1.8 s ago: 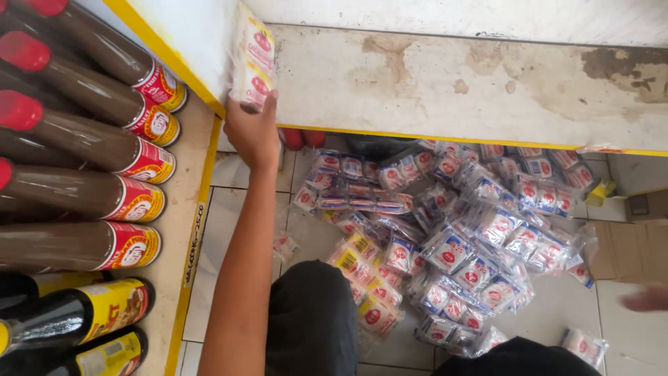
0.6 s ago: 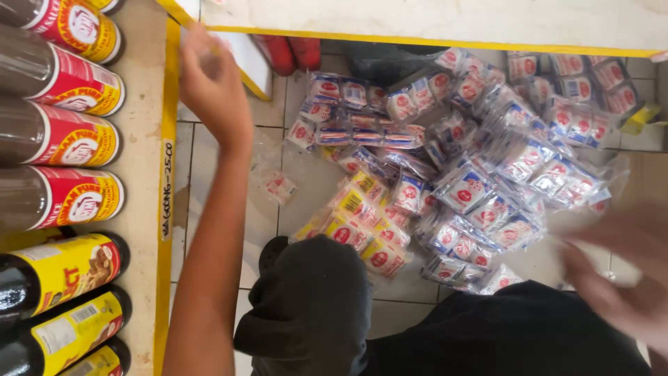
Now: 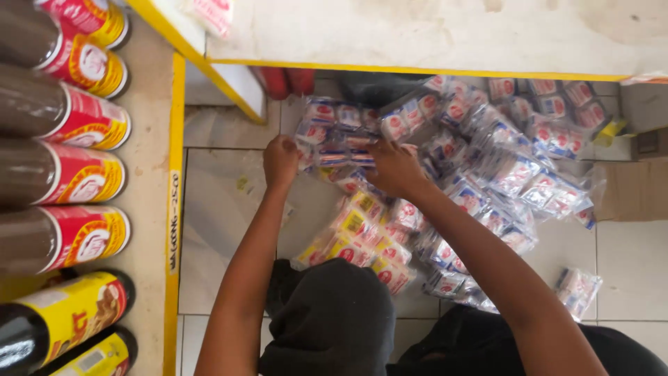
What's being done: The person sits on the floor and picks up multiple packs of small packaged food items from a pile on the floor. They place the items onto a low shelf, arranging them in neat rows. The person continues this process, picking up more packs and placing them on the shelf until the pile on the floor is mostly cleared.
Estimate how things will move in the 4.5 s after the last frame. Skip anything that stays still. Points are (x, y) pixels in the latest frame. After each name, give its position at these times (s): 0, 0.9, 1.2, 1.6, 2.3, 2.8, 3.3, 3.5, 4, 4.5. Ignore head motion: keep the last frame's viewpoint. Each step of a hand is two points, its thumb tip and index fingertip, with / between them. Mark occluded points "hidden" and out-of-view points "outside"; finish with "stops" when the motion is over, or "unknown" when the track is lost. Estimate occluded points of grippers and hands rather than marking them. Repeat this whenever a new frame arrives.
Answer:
bunch of yellow and white seasoning packs: (348, 232) (360, 234) (359, 230) (353, 216) (354, 211) (354, 220) (347, 223) (338, 215) (339, 195) (310, 199)
left hand: (290, 145)/(289, 142) (341, 259)/(327, 239) (336, 246)/(327, 235) (325, 235)/(310, 218) (331, 244)/(319, 239) (333, 242)/(325, 226) (314, 232)/(319, 220) (284, 220)/(306, 208) (292, 188)/(317, 182) (302, 186)/(330, 174)
right hand: (367, 178)/(365, 150) (381, 265)/(396, 214) (391, 251)/(403, 214) (386, 253)/(394, 219) (382, 235)/(387, 209) (406, 201)/(405, 188) (405, 221)/(401, 201) (407, 223)/(400, 210) (385, 203)/(380, 184) (332, 221)/(337, 182)

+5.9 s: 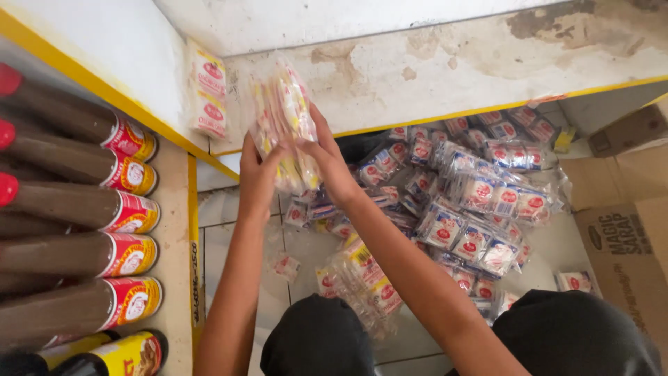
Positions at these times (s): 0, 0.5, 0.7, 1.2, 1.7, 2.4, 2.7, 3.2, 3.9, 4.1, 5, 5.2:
bunch of yellow and white seasoning packs: (285, 125) (278, 96) (264, 90) (259, 96) (251, 97) (246, 114) (251, 106) (264, 112) (246, 104) (263, 141) stops
bunch of yellow and white seasoning packs: (360, 266) (360, 266) (360, 266) (360, 266) (360, 266) (360, 266) (360, 266) (360, 266) (360, 266) (360, 266) (390, 252) (377, 243)
left hand: (283, 143)/(265, 119) (298, 117)/(287, 93) (282, 121)/(258, 98) (268, 125)/(251, 103) (251, 156)/(211, 155) (271, 153)/(215, 150) (266, 155)/(207, 154) (279, 157)/(225, 149) (290, 158)/(236, 146) (293, 188)/(262, 175) (346, 255)/(343, 252) (325, 223)/(318, 219)
right hand: (302, 143)/(308, 105) (303, 113)/(327, 93) (294, 113)/(312, 99) (278, 109)/(278, 100) (268, 106)/(273, 92) (270, 116)/(261, 106) (283, 100)/(294, 88) (277, 93)/(269, 79) (282, 93)/(281, 96) (349, 105)/(346, 110) (401, 268)/(413, 246) (390, 262)/(404, 248)

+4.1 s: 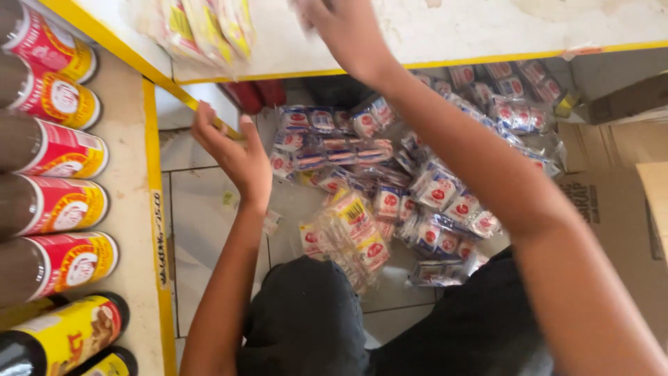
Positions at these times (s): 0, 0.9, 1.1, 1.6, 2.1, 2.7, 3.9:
bunch of yellow and white seasoning packs: (348, 219) (366, 192) (354, 184) (337, 186) (352, 192) (328, 189) outside
left hand: (245, 120)/(203, 102) (317, 197)/(315, 195) (290, 163)/(283, 159) (307, 198)/(292, 196) (337, 208)/(318, 207) (313, 203)/(300, 203) outside
right hand: (307, 12)/(306, 21) (373, 211)/(388, 189) (364, 205)/(380, 191) (354, 198)/(364, 195) (364, 195)/(365, 183) (353, 190)/(361, 186) (198, 2)/outside

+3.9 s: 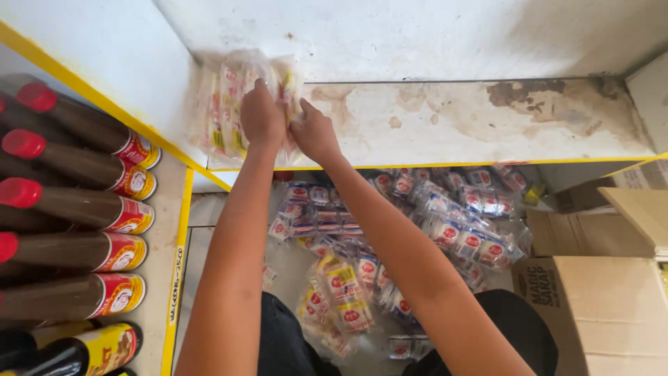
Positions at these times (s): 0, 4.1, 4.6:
bunch of yellow and white seasoning packs: (342, 292) (355, 305) (372, 296)
left hand: (281, 103)/(266, 92) (340, 178)/(332, 181) (339, 286)/(331, 287)
right hand: (294, 125)/(306, 98) (365, 325)/(384, 305) (386, 315)/(390, 306)

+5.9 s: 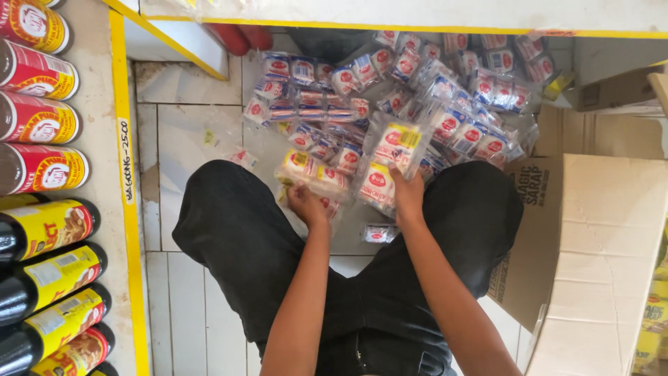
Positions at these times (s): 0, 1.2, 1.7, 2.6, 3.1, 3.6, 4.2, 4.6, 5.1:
bunch of yellow and white seasoning packs: (360, 169) (300, 186) (302, 163) outside outside outside outside outside outside
left hand: (302, 182)/(305, 185) (269, 162)/(286, 160) (300, 142)/(282, 114) outside outside outside outside outside (241, 93)/(217, 58)
right hand: (392, 165)/(394, 159) (322, 178)/(328, 145) (318, 174)/(331, 115) outside outside outside outside outside outside

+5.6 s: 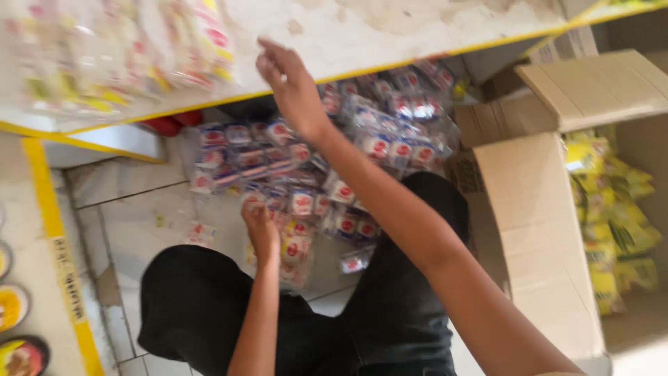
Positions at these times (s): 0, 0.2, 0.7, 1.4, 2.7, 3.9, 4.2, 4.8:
bunch of yellow and white seasoning packs: (290, 249) (290, 249) (290, 249) (288, 228) (262, 230) outside outside outside
left hand: (262, 209)/(248, 201) (261, 214)/(251, 209) (310, 204)/(300, 193) (282, 224)/(276, 224) (266, 230)/(266, 228) (167, 7)/outside outside (117, 10)/outside
right hand: (264, 63)/(264, 39) (297, 193)/(292, 184) (377, 176)/(371, 163) (310, 229)/(303, 224) (282, 247)/(288, 222) outside outside outside

